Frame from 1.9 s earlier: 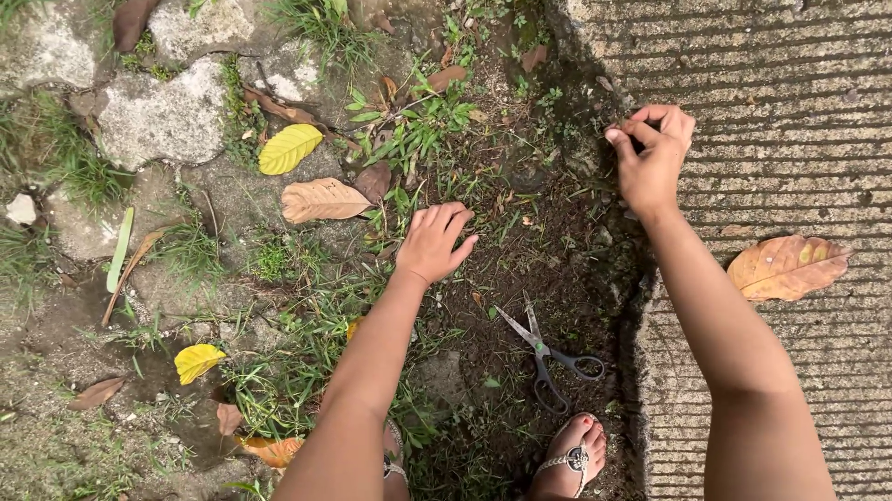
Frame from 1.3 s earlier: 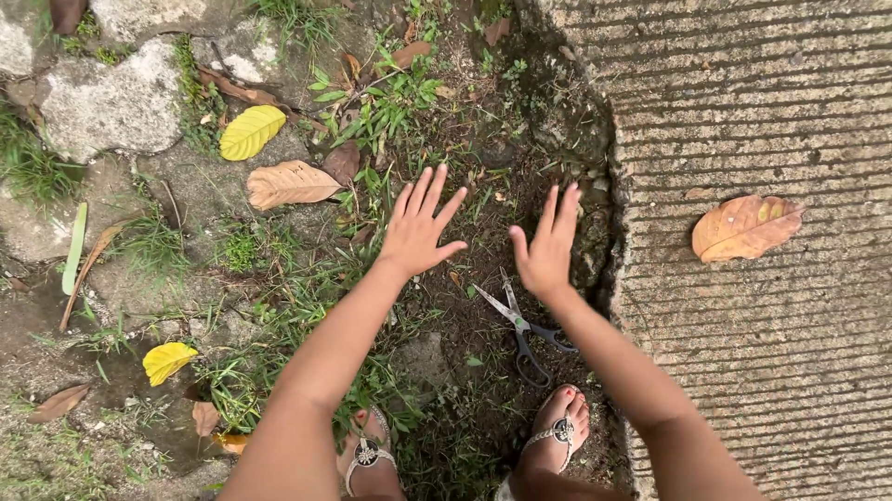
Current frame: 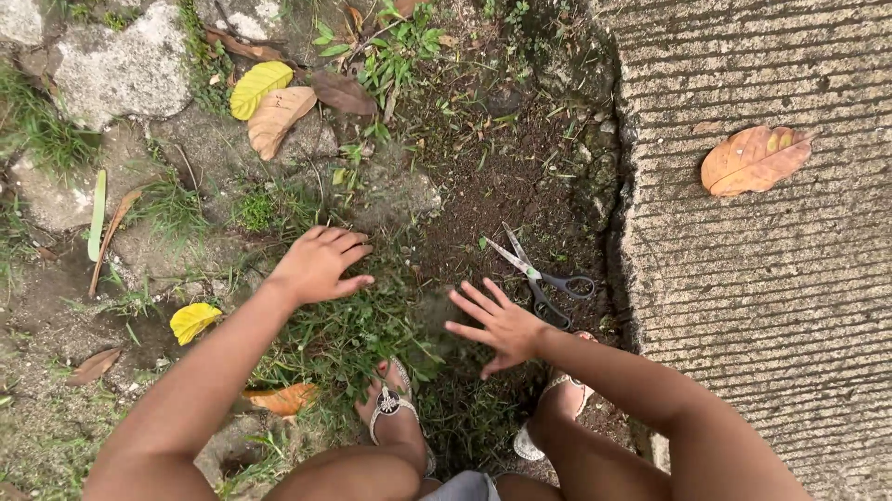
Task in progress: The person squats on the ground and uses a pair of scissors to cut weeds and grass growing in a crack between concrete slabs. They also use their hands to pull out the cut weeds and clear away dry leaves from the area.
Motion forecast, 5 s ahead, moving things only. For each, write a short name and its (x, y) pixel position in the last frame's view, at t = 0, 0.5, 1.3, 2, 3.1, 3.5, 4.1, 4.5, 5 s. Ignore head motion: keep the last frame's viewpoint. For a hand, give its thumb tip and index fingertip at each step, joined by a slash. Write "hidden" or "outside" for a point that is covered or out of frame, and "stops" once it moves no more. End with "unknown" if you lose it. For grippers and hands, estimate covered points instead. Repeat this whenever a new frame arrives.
clump of cut grass and weeds: (341, 327) outside stops
left hand: (371, 277)/(365, 246) (308, 341)/(226, 333) (184, 206)/(181, 190) (447, 88)/(425, 56) (528, 60)/(517, 36) (525, 54)/(522, 50) (511, 49)/(505, 24) (506, 31)/(501, 33) (453, 65)/(461, 14)
right hand: (477, 376)/(441, 321) (372, 283)/(348, 219) (522, 162)/(516, 125) outside (580, 8)/(589, 10) (581, 12)/(592, 11) (589, 0)/(601, 7) stops

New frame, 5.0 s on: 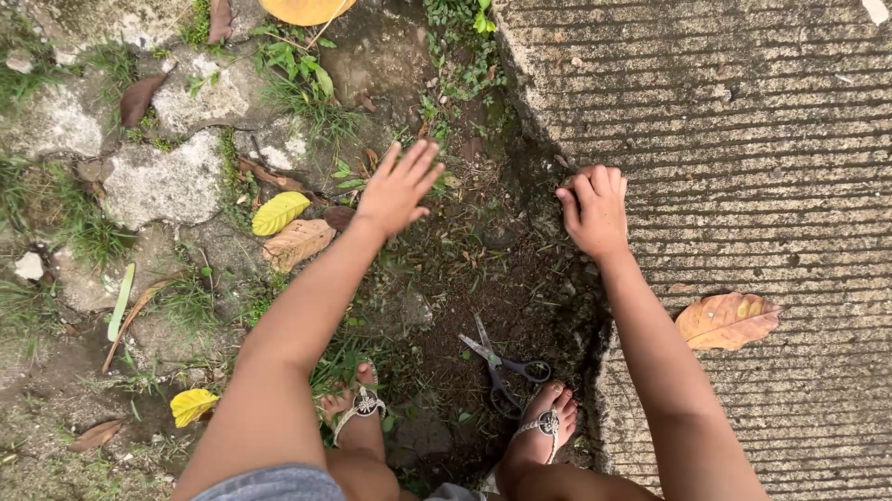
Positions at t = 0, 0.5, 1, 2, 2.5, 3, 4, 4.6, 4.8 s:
black-handled scissors: (498, 363) (498, 363) (481, 336) (478, 343) (479, 350) (506, 309) (519, 276) (524, 280) (539, 295)
left hand: (437, 221)/(449, 178) (330, 164)/(335, 163) (394, 191)/(356, 140) (351, 184)/(353, 164) (367, 191)/(363, 179) (362, 172)/(367, 167) (437, 198)/(447, 148) (401, 188)/(395, 144) (396, 197)/(386, 159)
right hand: (558, 188)/(572, 192) (497, 265)/(508, 246) (488, 365)/(495, 332) (521, 355)/(491, 333) (502, 369)/(485, 358) (503, 326)/(503, 313) (531, 320)/(515, 258) (546, 317)/(549, 279) (555, 317)/(546, 305)

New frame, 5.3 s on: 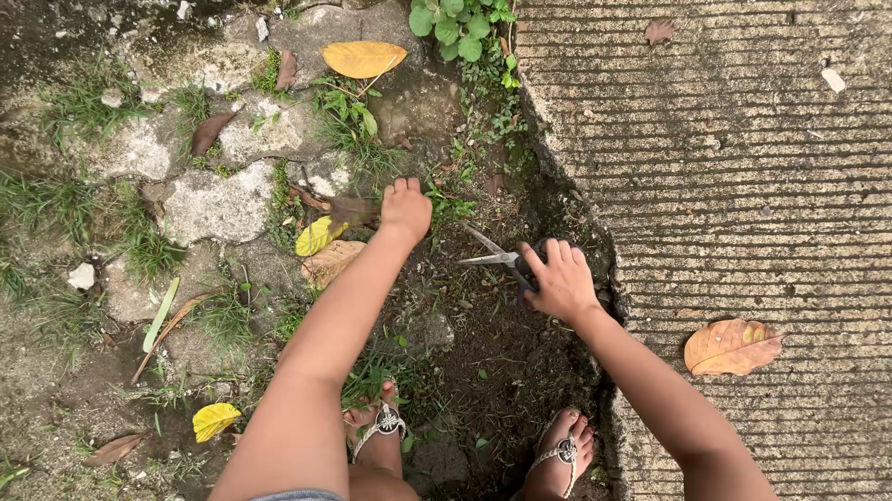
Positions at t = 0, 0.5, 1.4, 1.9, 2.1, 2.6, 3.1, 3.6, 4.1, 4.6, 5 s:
black-handled scissors: (513, 260) (491, 256) (442, 212) (508, 242) (509, 259) (510, 259) (504, 258) (463, 253) (481, 253) (493, 268) (496, 265)
left hand: (417, 207)/(414, 209) (441, 204)/(427, 211) (469, 250)/(448, 263) (421, 238)/(416, 196) (403, 234)/(400, 212) (368, 195)/(359, 183) (400, 222)/(386, 212) (403, 221)/(395, 225) (436, 187)/(427, 192) (415, 280)/(394, 262) (427, 238)/(401, 232)
right hand: (527, 290)/(527, 243) (499, 288)/(508, 245) (457, 246)/(461, 210) (513, 276)/(528, 241) (522, 293)/(530, 255) (523, 291)/(528, 255) (519, 292)/(524, 251) (476, 283)/(486, 246) (485, 285)/(496, 254) (499, 295)/(509, 266) (502, 298)/(509, 265)

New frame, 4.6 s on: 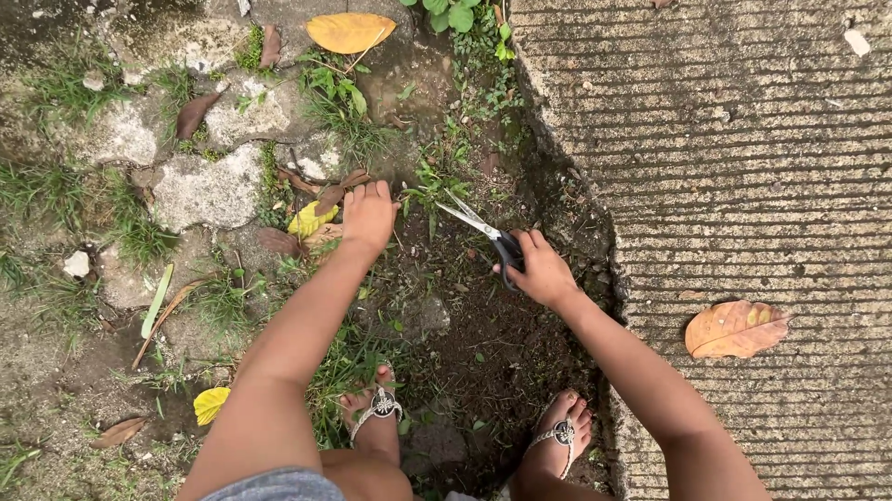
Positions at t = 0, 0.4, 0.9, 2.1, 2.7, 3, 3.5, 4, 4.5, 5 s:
black-handled scissors: (496, 237) (500, 233) (499, 235) (503, 240) (502, 243) (505, 242) (490, 238) (485, 237) (484, 234) (510, 257)
left hand: (414, 252)/(392, 233) (425, 207)/(399, 201) (399, 204)/(380, 189) (418, 212)/(411, 196) (438, 188)/(425, 187) (437, 229)/(410, 233) (440, 212)/(431, 224) (414, 203)/(430, 165) (425, 184)/(426, 187) (421, 204)/(422, 173)
right hand: (503, 265)/(514, 234) (506, 267)/(514, 234) (513, 268)/(517, 233) (509, 270)/(520, 234) (517, 270)/(522, 235) (520, 274)/(527, 240) (505, 267)/(506, 230) (498, 263)/(499, 234) (499, 259)/(501, 229) (518, 283)/(525, 260)

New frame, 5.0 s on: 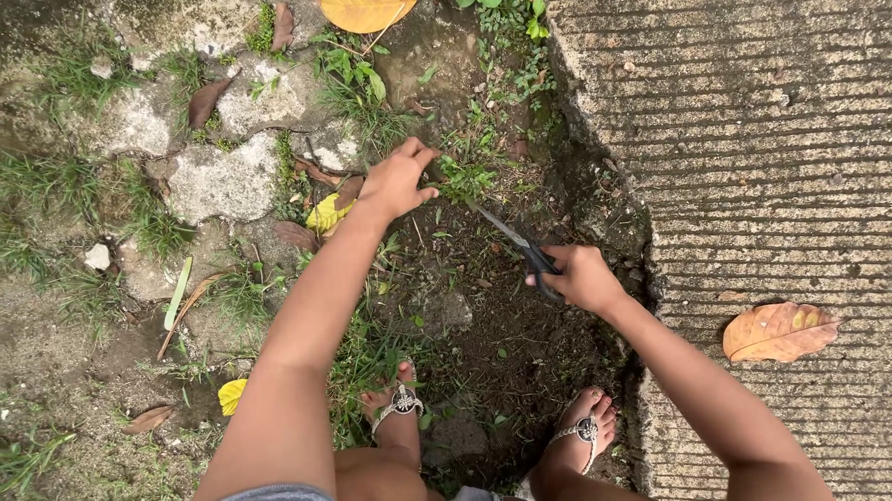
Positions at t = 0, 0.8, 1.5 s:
black-handled scissors: (530, 250) (515, 218) (507, 214)
left hand: (433, 193)/(433, 159) (450, 175)/(462, 175) (447, 192)/(453, 191)
right hand: (539, 279)/(546, 252) (526, 254)/(540, 215) (518, 244)/(528, 209)

